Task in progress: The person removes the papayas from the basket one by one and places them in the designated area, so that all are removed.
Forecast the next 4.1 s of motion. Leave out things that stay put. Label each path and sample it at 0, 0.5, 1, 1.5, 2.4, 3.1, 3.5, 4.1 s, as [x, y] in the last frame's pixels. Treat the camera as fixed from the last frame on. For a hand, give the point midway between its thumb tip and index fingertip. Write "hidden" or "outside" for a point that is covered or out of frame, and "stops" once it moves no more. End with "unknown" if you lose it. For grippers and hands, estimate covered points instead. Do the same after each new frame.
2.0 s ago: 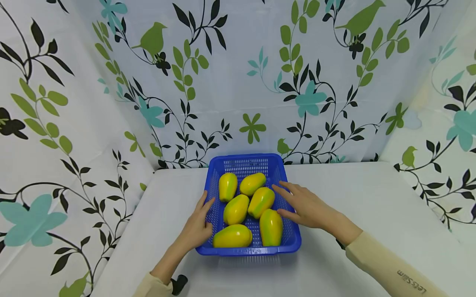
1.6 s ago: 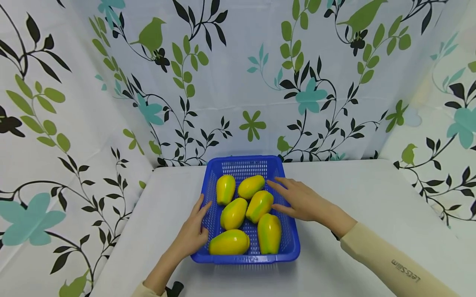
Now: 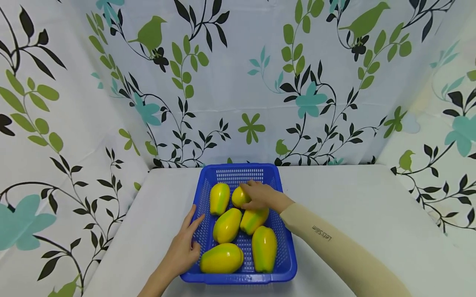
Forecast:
yellow-green papaya: [244, 196] [245, 195] [254, 178] [275, 169] [291, 183] [287, 181] stops
right hand: [237, 195] [237, 192] [249, 177] [270, 168] [285, 188] [285, 189] [284, 187] [272, 176]

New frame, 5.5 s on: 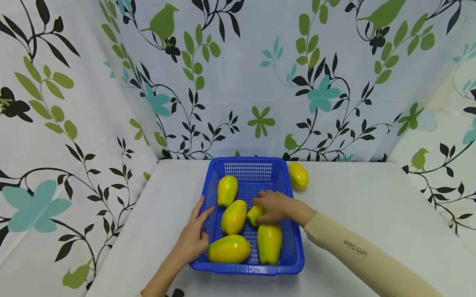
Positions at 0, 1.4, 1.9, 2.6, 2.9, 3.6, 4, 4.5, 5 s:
yellow-green papaya: [261, 212] [274, 175] [297, 178] [306, 193] [308, 199] [308, 202] [317, 199] stops
right hand: [249, 212] [268, 171] [293, 170] [304, 184] [304, 190] [303, 187] [295, 176] [265, 193] [254, 228]

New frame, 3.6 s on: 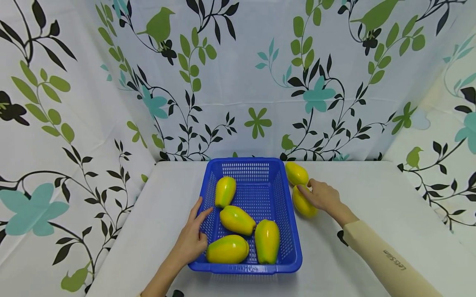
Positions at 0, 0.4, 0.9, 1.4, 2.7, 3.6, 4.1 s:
yellow-green papaya: [267, 241] [267, 241] [267, 241] [266, 242] [263, 232] [305, 205] [309, 219]
right hand: [300, 187] [292, 176] [262, 193] [252, 228] [251, 229] [295, 205] [298, 219]

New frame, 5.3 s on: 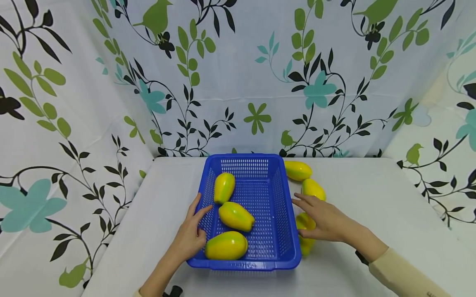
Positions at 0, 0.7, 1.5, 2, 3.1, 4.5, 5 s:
yellow-green papaya: [227, 245] [227, 245] [227, 245] [226, 248] [253, 215] [327, 220] [326, 227]
right hand: [290, 214] [254, 210] [226, 245] [224, 249] [254, 217] [327, 223] [325, 230]

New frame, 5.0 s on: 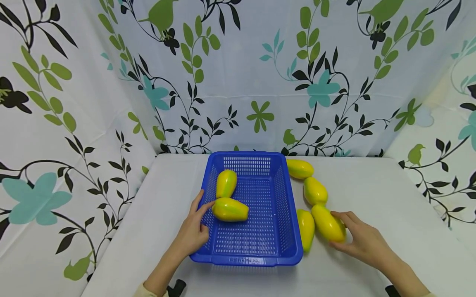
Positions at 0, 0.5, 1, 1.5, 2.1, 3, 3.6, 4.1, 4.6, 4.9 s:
right hand: [326, 228] [319, 227] [305, 209] [274, 195] [249, 196] [232, 207] [229, 208] [228, 210] [232, 210] [236, 206]

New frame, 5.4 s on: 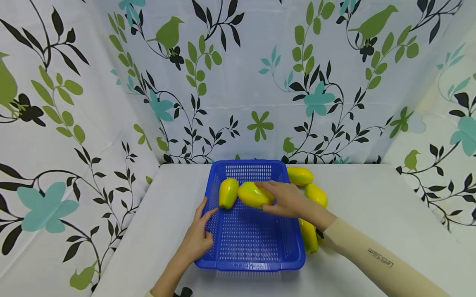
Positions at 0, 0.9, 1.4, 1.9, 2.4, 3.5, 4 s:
yellow-green papaya: [255, 195] [279, 185] [294, 180] [304, 182] [299, 189] [298, 197] [298, 197]
right hand: [254, 195] [280, 184] [295, 180] [304, 181] [291, 187] [292, 192] [287, 181]

